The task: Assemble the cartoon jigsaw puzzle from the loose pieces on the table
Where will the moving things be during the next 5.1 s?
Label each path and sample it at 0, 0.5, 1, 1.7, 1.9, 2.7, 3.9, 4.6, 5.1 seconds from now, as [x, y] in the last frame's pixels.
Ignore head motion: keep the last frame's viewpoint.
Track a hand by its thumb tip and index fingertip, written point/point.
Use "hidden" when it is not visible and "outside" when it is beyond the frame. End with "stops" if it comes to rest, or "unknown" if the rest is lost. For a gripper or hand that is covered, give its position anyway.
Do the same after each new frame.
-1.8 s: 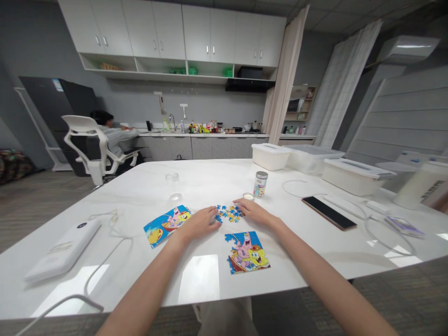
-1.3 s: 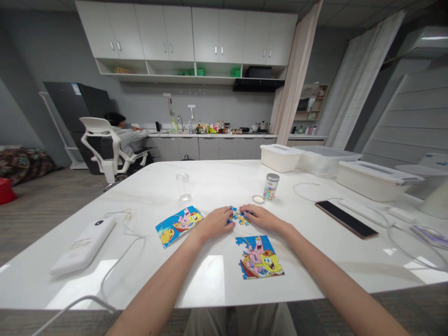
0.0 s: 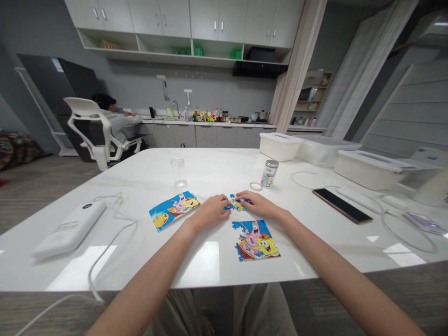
yellow, orange and blue jigsaw piece: hidden hidden hidden hidden hidden hidden [217, 206] [219, 213] [221, 215]
left hand: [230, 210]/[233, 207] [229, 209]/[233, 208] [224, 206]/[227, 206] [227, 206]/[226, 204] [224, 205]/[226, 204] [225, 207]/[226, 204] [210, 208]/[216, 208] [216, 219]/[219, 215] [216, 219]/[220, 219]
right hand: [242, 202]/[234, 201] [242, 203]/[235, 202] [239, 205]/[233, 205] [240, 204]/[234, 205] [240, 204]/[235, 204] [240, 204]/[235, 204] [258, 196]/[249, 195] stops

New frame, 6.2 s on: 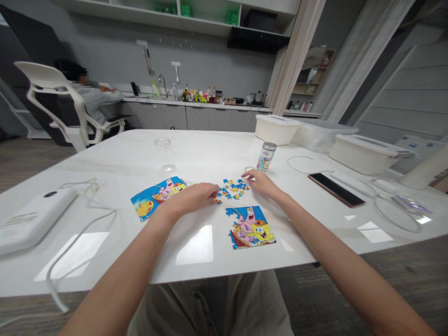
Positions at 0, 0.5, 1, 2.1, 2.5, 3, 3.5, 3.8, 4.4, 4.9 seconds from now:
blue jigsaw piece: hidden hidden hidden [240, 180] [241, 176] [249, 183] hidden hidden hidden [249, 184]
left hand: [212, 199]/[213, 202] [197, 183]/[198, 187] [201, 183]/[198, 186] [203, 188]/[198, 193] [204, 190]/[200, 192] [204, 190]/[202, 193] [205, 191]/[203, 194] stops
right hand: [251, 181]/[241, 178] [236, 182]/[231, 180] [229, 181]/[227, 180] [235, 181]/[229, 183] [243, 176]/[242, 176] [250, 179]/[247, 181] [246, 181]/[243, 184] [246, 181]/[243, 184] [247, 181]/[244, 184] [253, 185]/[249, 184]

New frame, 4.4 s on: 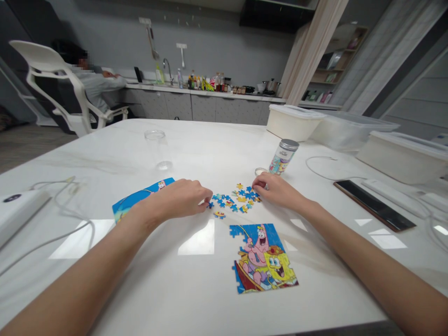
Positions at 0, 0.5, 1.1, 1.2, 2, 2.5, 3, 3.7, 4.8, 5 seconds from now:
left hand: [202, 202]/[203, 205] [202, 202]/[202, 205] [203, 202]/[202, 205] [202, 202]/[202, 205] [204, 202]/[202, 205] [203, 203]/[198, 209] [205, 222]/[192, 215] [193, 200]/[194, 211] stops
right hand: [256, 187]/[253, 191] [264, 193]/[259, 191] [264, 198]/[269, 198] [264, 199]/[270, 197] [263, 198]/[272, 198] [264, 199]/[270, 199] [252, 192]/[250, 191] [255, 192]/[243, 192] [245, 195]/[239, 194] [246, 195]/[242, 195]

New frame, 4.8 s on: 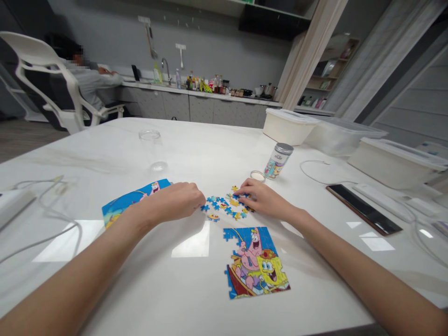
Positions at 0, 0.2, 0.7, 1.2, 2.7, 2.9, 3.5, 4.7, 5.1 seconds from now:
blue jigsaw piece: hidden hidden [243, 197] [234, 222] [235, 209] [236, 213] [235, 207] stops
left hand: [189, 203]/[190, 214] [189, 203]/[189, 214] [188, 203]/[188, 214] [190, 204]/[189, 215] [232, 213]/[230, 218] [235, 211]/[230, 217] [238, 208]/[230, 213] [242, 216]/[234, 217] [243, 216]/[234, 217]
right hand: [240, 198]/[234, 197] [241, 198]/[237, 198] [243, 198]/[241, 198] [235, 221]/[229, 221] [234, 212]/[239, 205] [235, 216]/[239, 207] [236, 210]/[238, 204] stops

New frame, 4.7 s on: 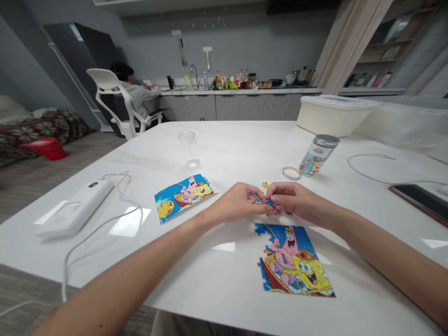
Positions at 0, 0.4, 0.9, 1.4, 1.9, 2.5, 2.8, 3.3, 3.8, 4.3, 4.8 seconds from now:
blue jigsaw piece: [270, 203] [271, 203] [273, 201] [272, 200] [268, 197] [248, 168] [246, 167] [245, 164] [248, 169] [235, 181] [236, 182]
left hand: [276, 211]/[267, 212] [277, 210]/[267, 211] [275, 207]/[265, 205] [271, 205]/[264, 202] [269, 198]/[263, 201] [247, 172]/[242, 174] [246, 171]/[243, 172] [241, 168]/[242, 170] [244, 171]/[242, 175] [233, 183]/[232, 184] [236, 181]/[235, 182]
right hand: [270, 201]/[268, 202] [271, 201]/[271, 201] [273, 204]/[273, 197] [273, 200]/[270, 197] [270, 196]/[272, 194] [292, 164]/[296, 166] [305, 159]/[308, 161] [307, 159]/[308, 159] [305, 159]/[307, 160] [290, 202]/[287, 198] [289, 204]/[290, 201]

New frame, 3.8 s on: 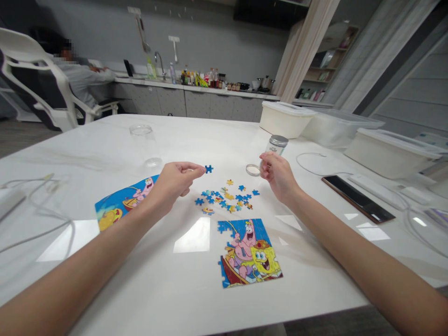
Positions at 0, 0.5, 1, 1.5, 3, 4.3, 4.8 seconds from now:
blue jigsaw piece: [209, 169] [198, 181] stops
blue jigsaw piece: [255, 192] [255, 192] [250, 194] [225, 228] [229, 225] [231, 232] [229, 231]
left hand: [206, 171]/[204, 175] [196, 183]/[195, 185] [199, 181]/[199, 183] [224, 227]/[220, 232] [232, 228]/[224, 228] [213, 264]/[230, 262] [212, 265]/[230, 262]
right hand: [261, 159]/[263, 159] [250, 199]/[248, 195] [249, 200]/[250, 197] [231, 228]/[229, 232] [231, 235]/[235, 219] [232, 234]/[230, 235] [232, 233]/[229, 233]

